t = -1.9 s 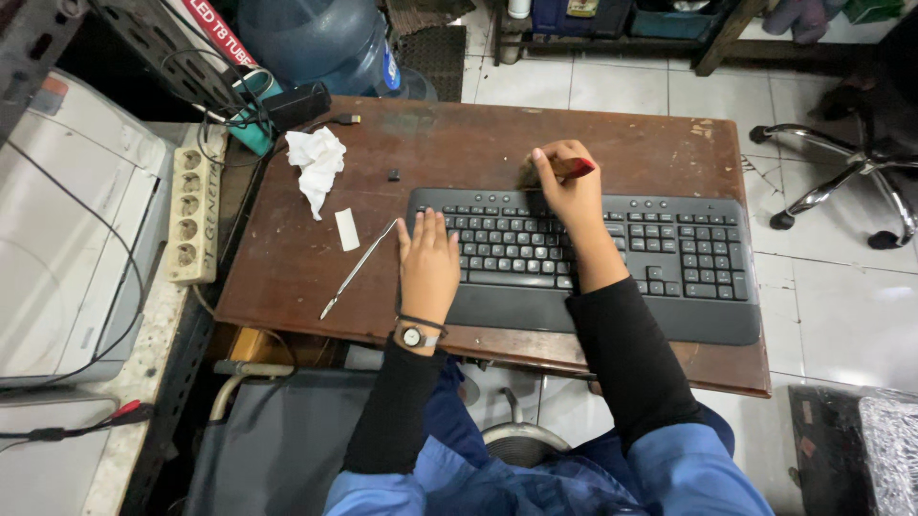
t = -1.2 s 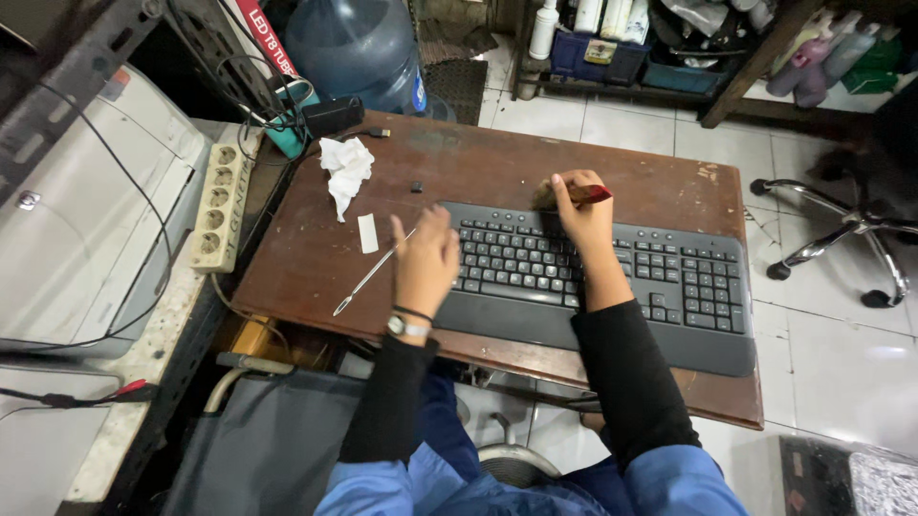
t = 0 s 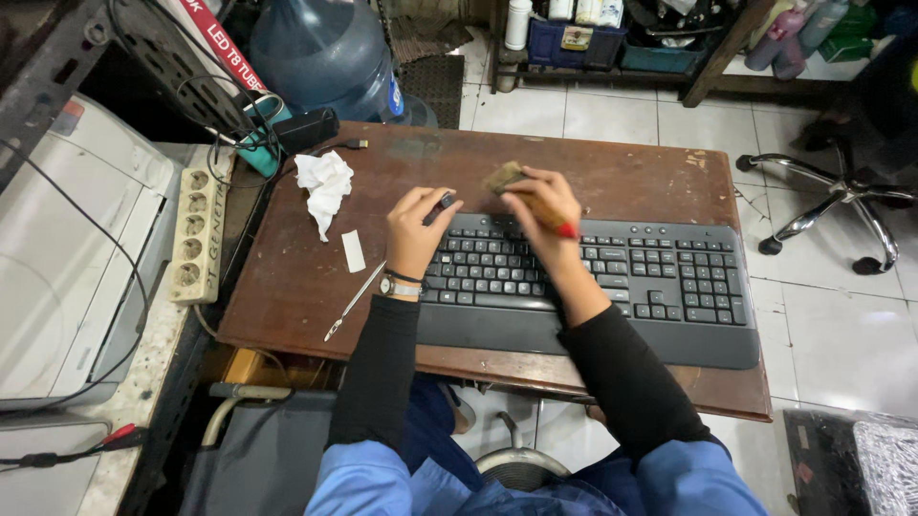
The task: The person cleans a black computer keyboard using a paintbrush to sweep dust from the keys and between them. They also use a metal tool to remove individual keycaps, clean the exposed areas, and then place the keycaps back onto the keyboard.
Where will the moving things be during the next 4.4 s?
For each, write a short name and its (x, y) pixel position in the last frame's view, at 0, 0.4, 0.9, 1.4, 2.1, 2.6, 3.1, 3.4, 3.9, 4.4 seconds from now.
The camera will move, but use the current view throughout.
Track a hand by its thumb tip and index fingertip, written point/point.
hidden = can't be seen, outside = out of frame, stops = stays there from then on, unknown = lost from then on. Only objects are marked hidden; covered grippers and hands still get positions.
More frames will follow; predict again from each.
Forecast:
paintbrush with red-tipped wooden handle: (531, 201) (516, 215) (512, 227) (494, 230) (505, 224) (510, 221) (506, 224) (504, 228) (504, 224) (528, 207)
small black keycap: (446, 201) (452, 203) (447, 213) (436, 221) (441, 213) (445, 214) (446, 204) (446, 207) (441, 210) hidden
left hand: (458, 204)/(453, 188) (459, 207)/(459, 190) (461, 212)/(459, 198) (452, 217)/(456, 195) (455, 214)/(457, 196) (459, 214)/(460, 198) (455, 208)/(456, 184) (455, 210)/(454, 190) (453, 210)/(452, 192) (431, 217)/(424, 240)
right hand: (507, 196)/(510, 188) (492, 207)/(495, 199) (481, 224)/(483, 212) (464, 230)/(465, 218) (477, 219)/(477, 210) (484, 213)/(485, 202) (483, 218)/(477, 194) (479, 222)/(468, 210) (475, 222)/(469, 205) (502, 197)/(503, 187)

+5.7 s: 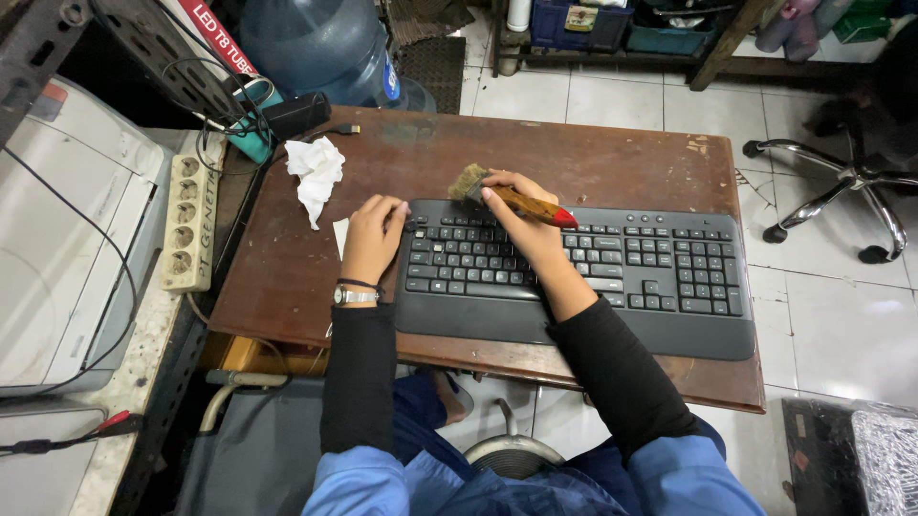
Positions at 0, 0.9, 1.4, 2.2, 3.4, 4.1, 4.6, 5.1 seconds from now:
paintbrush with red-tipped wooden handle: (514, 201) (515, 201) (514, 200) (592, 186) (582, 188) stops
left hand: (408, 205)/(406, 212) (412, 222)/(411, 211) (416, 233)/(421, 220) (414, 234)/(420, 222) stops
right hand: (485, 191)/(484, 183) (486, 190)/(486, 183) (485, 190)/(485, 183) (587, 191)/(589, 174) (419, 233)/(416, 223) (419, 236)/(417, 224) (417, 234)/(416, 224) (414, 226)/(424, 232)

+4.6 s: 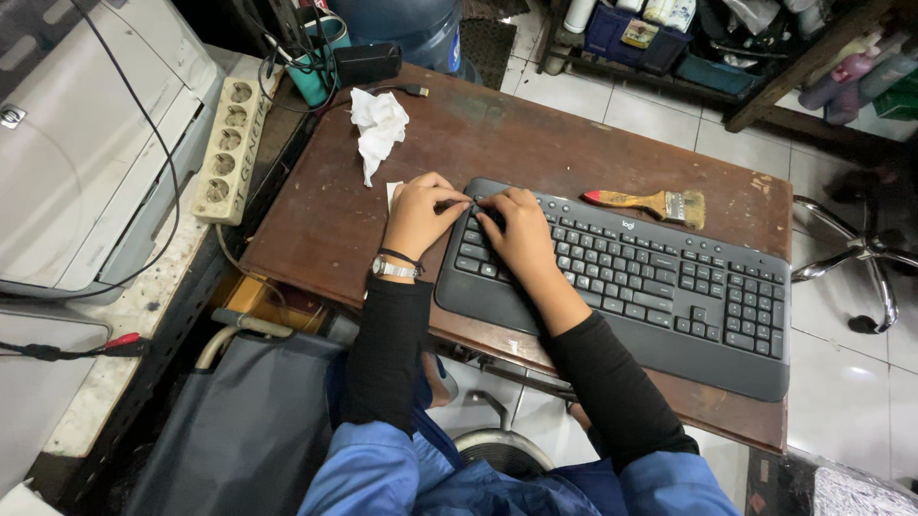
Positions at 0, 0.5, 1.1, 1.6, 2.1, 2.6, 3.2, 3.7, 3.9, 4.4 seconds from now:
left hand: (465, 208)/(467, 200) (469, 211)/(470, 207) (461, 238)/(455, 234) (457, 234)/(455, 233) (454, 233)/(452, 237) (447, 228)/(470, 211) (441, 220)/(465, 212) stops
right hand: (480, 216)/(481, 206) (478, 208)/(486, 216) (453, 222)/(459, 220) (452, 221)/(458, 221) (457, 221)/(462, 222) (476, 218)/(479, 204) (478, 216)/(480, 206) (477, 218)/(478, 207) (480, 219)/(479, 210) (482, 209)/(482, 201)

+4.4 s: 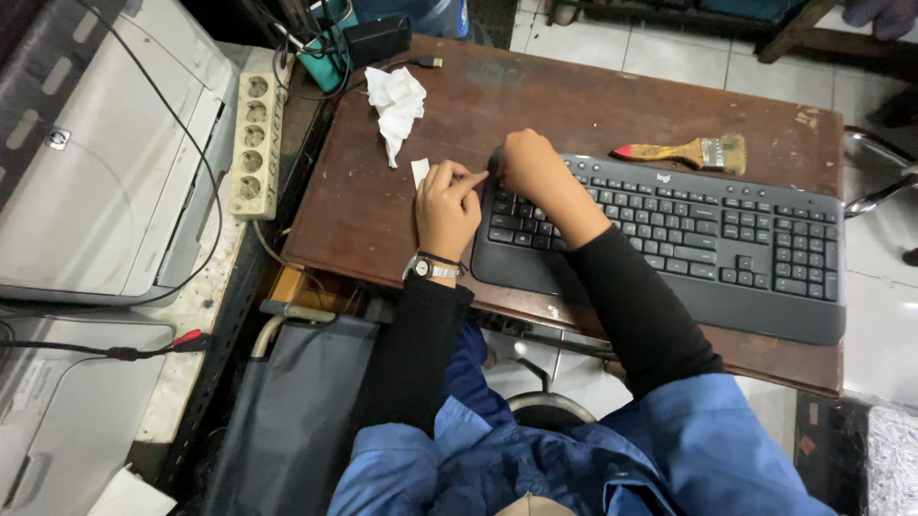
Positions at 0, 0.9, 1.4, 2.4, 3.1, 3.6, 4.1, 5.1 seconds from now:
thin metal prying tool: (408, 267) (408, 267) (438, 216) (867, 343) (847, 205) (806, 192) (811, 198) (820, 208)
left hand: (465, 189)/(486, 179) (443, 207)/(437, 191) (432, 223)/(425, 215) (738, 233)/(746, 205) (708, 218)/(720, 197) (709, 213)/(715, 200) (713, 211)/(710, 202) (711, 203)/(716, 193)
right hand: (507, 176)/(506, 167) (776, 285)/(768, 283) (782, 303)/(775, 301) (867, 361)/(864, 352) (816, 182)/(834, 197) (830, 157)/(830, 163) (751, 166)/(752, 170) (788, 211)/(800, 215)

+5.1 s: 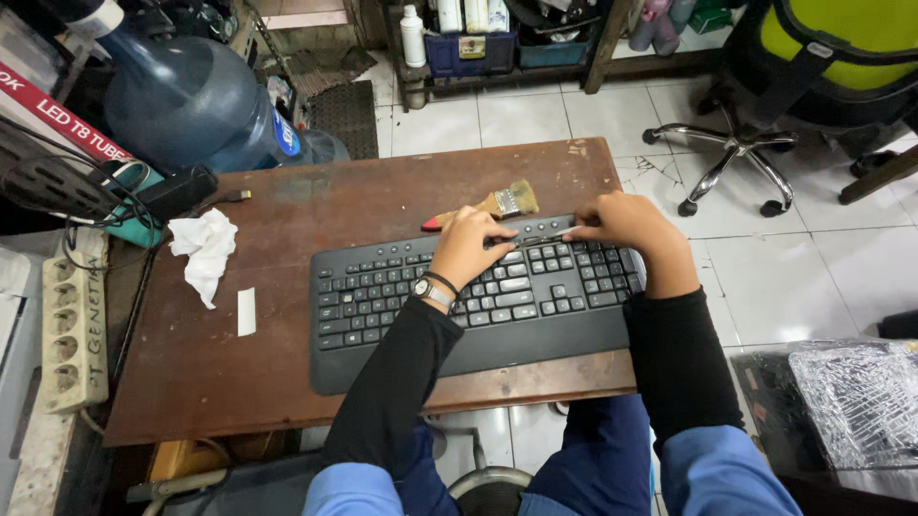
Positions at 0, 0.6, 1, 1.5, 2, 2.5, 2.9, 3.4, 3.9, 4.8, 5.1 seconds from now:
thin metal prying tool: (581, 229) (580, 236) (574, 233) (566, 235) (562, 224) (554, 221) (580, 213) (572, 216) (580, 222) (566, 238) (566, 219)
small black keycap: (514, 241) (514, 241) (514, 241) (514, 241) (514, 241) (514, 241) (514, 241) (514, 241) (514, 241) (514, 241) (455, 204)
left hand: (509, 249)/(511, 238) (515, 249)/(515, 240) (513, 249)/(515, 241) (511, 249)/(515, 241) (511, 250)/(513, 243) (511, 250)/(513, 243) (510, 247)/(513, 241) (511, 250)/(513, 242) (511, 249)/(512, 241) (513, 250)/(515, 239) (463, 210)/(460, 200)
right hand: (568, 236)/(585, 234) (570, 240)/(579, 245) (571, 232)/(584, 227) (564, 240)/(578, 232) (539, 238)/(544, 238) (533, 239)/(534, 237) (551, 235)/(552, 228) (541, 237)/(549, 233) (552, 234)/(563, 232) (547, 240)/(562, 252) (550, 220)/(562, 224)

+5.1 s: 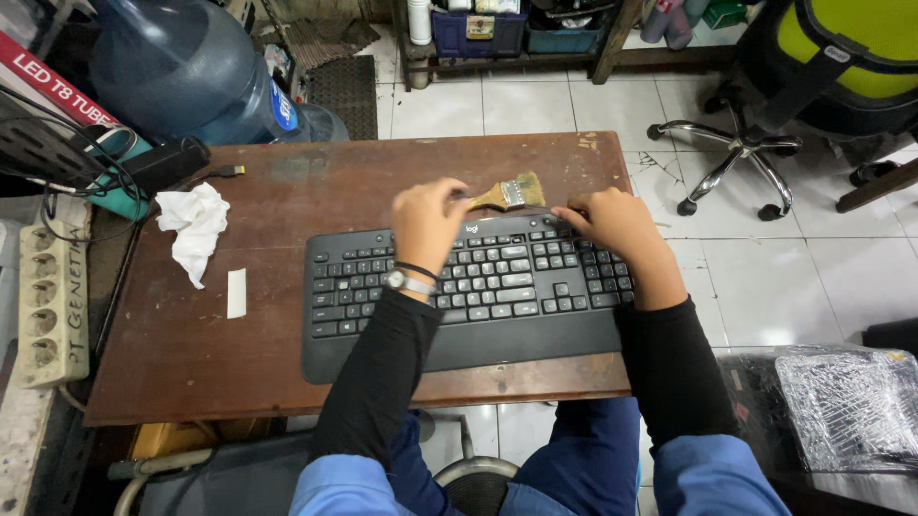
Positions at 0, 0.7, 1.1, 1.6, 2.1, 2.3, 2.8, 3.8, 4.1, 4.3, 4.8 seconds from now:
thin metal prying tool: (574, 215) (576, 216) (583, 217) (580, 223) (576, 224) (575, 225) (577, 223) (566, 226) (550, 219) stops
small black keycap: (460, 193) (408, 205) stops
small black keycap: (503, 239) (503, 239) (503, 239) (503, 239) (503, 239) (503, 239) (503, 239) (500, 234) (413, 190) (388, 206) hidden
left hand: (468, 200)/(466, 190) (410, 217)/(412, 199) (489, 226)/(491, 215) (501, 245)/(502, 235) (504, 244)/(504, 237) (505, 245)/(505, 235) (506, 244)/(505, 238) (506, 242)/(504, 228) (421, 196)/(418, 187) (392, 211)/(392, 202) (395, 199)/(398, 182)
right hand: (558, 215)/(569, 220) (551, 215)/(554, 209) (552, 222)/(557, 219) (555, 230)/(561, 227) (547, 235)/(554, 231) (543, 234)/(551, 233) (550, 236)/(556, 229) (537, 232)/(547, 230) (541, 222)/(552, 219) stops

